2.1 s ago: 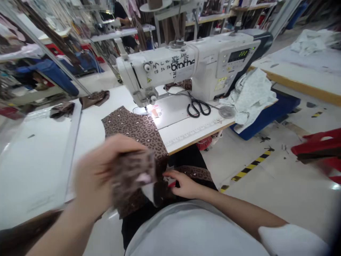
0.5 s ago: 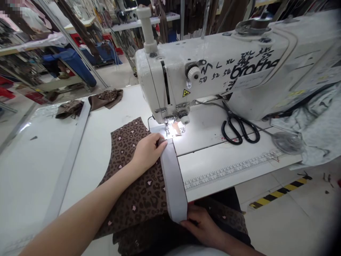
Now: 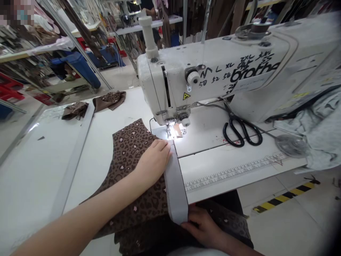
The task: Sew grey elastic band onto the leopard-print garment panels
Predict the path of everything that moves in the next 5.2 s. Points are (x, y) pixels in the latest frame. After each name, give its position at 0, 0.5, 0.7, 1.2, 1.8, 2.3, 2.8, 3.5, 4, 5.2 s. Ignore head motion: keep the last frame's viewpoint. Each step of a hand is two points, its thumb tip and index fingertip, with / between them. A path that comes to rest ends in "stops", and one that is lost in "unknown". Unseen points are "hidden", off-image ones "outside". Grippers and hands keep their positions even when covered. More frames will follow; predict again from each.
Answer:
leopard-print fabric panel: (136, 181) (135, 178) (136, 177) (135, 175) (130, 168) (130, 163) (128, 169) (125, 160) (127, 165) (132, 173)
grey elastic band: (175, 182) (174, 174) (175, 175) (176, 176) (175, 173) (177, 176) (173, 172) (171, 163) (172, 164) (179, 180)
left hand: (171, 151)/(172, 147) (170, 149)/(170, 136) (170, 148)/(171, 136) (171, 156)/(171, 143) (171, 152)/(170, 140) (175, 177)/(175, 161) (174, 200)/(183, 187) (169, 164)/(175, 152) (166, 158)/(172, 145) outside/(199, 254)
right hand: (183, 224)/(184, 229) (181, 212)/(179, 217) (181, 209)/(176, 211) (184, 216)/(182, 222) (189, 219)/(188, 225) (193, 227)/(193, 234) (199, 236)/(187, 237) (182, 177)/(179, 184) (182, 157)/(171, 157) (205, 255)/outside

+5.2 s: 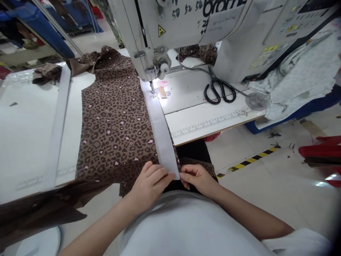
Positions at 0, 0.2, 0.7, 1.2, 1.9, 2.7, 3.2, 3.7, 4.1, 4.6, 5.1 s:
leopard-print fabric panel: (116, 124) (116, 125) (116, 126) (109, 124) (108, 106) (102, 81) (99, 75) (116, 125) (117, 136) (113, 130) (113, 128)
grey elastic band: (160, 130) (160, 130) (161, 131) (159, 132) (148, 101) (134, 73) (131, 68) (102, 95) (97, 105) (97, 103) (99, 101)
left hand: (167, 178)/(175, 175) (166, 180)/(175, 176) (168, 180)/(176, 177) (157, 150)/(162, 146) (150, 128)/(157, 120) (145, 107)/(151, 100) (140, 98)/(145, 91) unknown
right hand: (178, 175)/(183, 182) (179, 175)/(184, 182) (187, 177)/(185, 177) (180, 174)/(175, 180) (163, 130)/(160, 135) (157, 102)/(153, 103) (158, 101)/(155, 99) (160, 112)/(152, 100) (157, 107)/(152, 99) stops

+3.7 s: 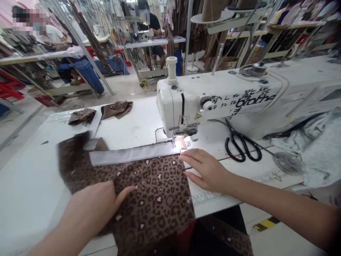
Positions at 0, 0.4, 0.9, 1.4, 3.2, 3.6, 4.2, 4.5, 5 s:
leopard-print fabric panel: (141, 188) (138, 199) (135, 189) (136, 187) (140, 187) (140, 186) outside outside outside
grey elastic band: (133, 153) (125, 160) (125, 157) (127, 155) (126, 149) (122, 150) (121, 225) (126, 233) (132, 233)
black scissors: (240, 144) (240, 144) (240, 144) (240, 144) (240, 144) (236, 140) (226, 247) outside outside
right hand: (187, 173)/(179, 159) (182, 161)/(177, 152) (181, 160)/(176, 151) (182, 159)/(175, 150) (208, 148)/(205, 143) (241, 149)/(246, 145) outside/(229, 254) outside outside

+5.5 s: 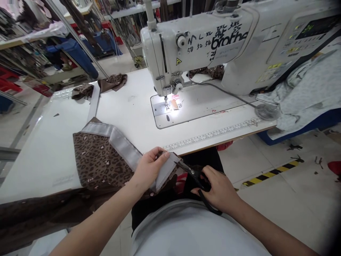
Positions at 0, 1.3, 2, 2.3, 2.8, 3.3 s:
leopard-print fabric panel: (107, 167) (107, 160) (107, 161) (107, 160) (98, 165) (105, 177)
grey elastic band: (129, 151) (122, 144) (123, 146) (127, 145) (126, 147) (127, 155)
black scissors: (198, 180) (222, 104) stops
left hand: (172, 153)/(168, 156) (167, 137)/(166, 132) (167, 146)/(173, 137) (162, 136)/(169, 129) (178, 165)/(179, 162) (165, 157)/(168, 150)
right hand: (193, 186)/(203, 182) (188, 153)/(178, 144) (190, 171)/(178, 159) (190, 172)/(179, 158) (180, 164)/(184, 163) (173, 167)/(172, 169)

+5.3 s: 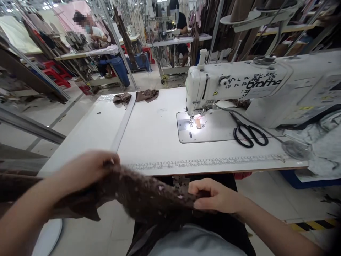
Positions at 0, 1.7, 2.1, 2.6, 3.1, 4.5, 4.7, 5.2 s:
leopard-print fabric panel: hidden (172, 153) (169, 154) (163, 159) (160, 157) (159, 153) (160, 151) (158, 148)
grey elastic band: hidden (204, 189) (203, 175) (197, 161) (192, 163) (192, 156) stops
left hand: (114, 167)/(117, 164) (213, 177)/(213, 182) (211, 179)/(212, 168) (193, 126)/(191, 128) (188, 129)/(187, 131) (193, 137)/(193, 128) (193, 134)/(194, 125) (193, 143)/(194, 133)
right hand: (194, 206)/(196, 203) (194, 220)/(191, 225) (203, 201)/(202, 183) (202, 182)/(204, 186) (194, 195)/(195, 202) (193, 185)/(195, 193) (194, 182)/(191, 186) (195, 185)/(191, 189)

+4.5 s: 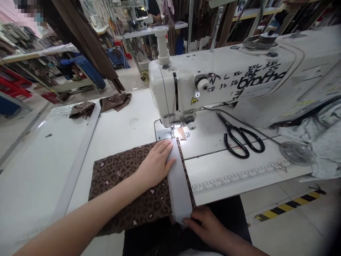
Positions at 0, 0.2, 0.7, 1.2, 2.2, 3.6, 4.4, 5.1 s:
leopard-print fabric panel: (133, 188) (133, 186) (131, 183) (136, 179) (140, 181) (134, 169) (135, 162) (140, 165)
grey elastic band: (179, 181) (179, 178) (180, 181) (179, 175) (179, 177) (177, 173) (178, 175) (180, 176)
left hand: (175, 159)/(176, 145) (175, 153)/(175, 140) (177, 167)/(177, 150) (173, 154)/(172, 138) (151, 161)/(149, 145) (167, 141)/(165, 128) (179, 228)/(189, 216) (186, 240)/(196, 237)
right hand: (185, 220)/(189, 231) (185, 216)/(182, 222) (187, 225)/(183, 229) (193, 225)/(193, 231) (198, 237)/(201, 244) (184, 167)/(180, 173) (194, 225)/(188, 212) (197, 249)/(199, 247)

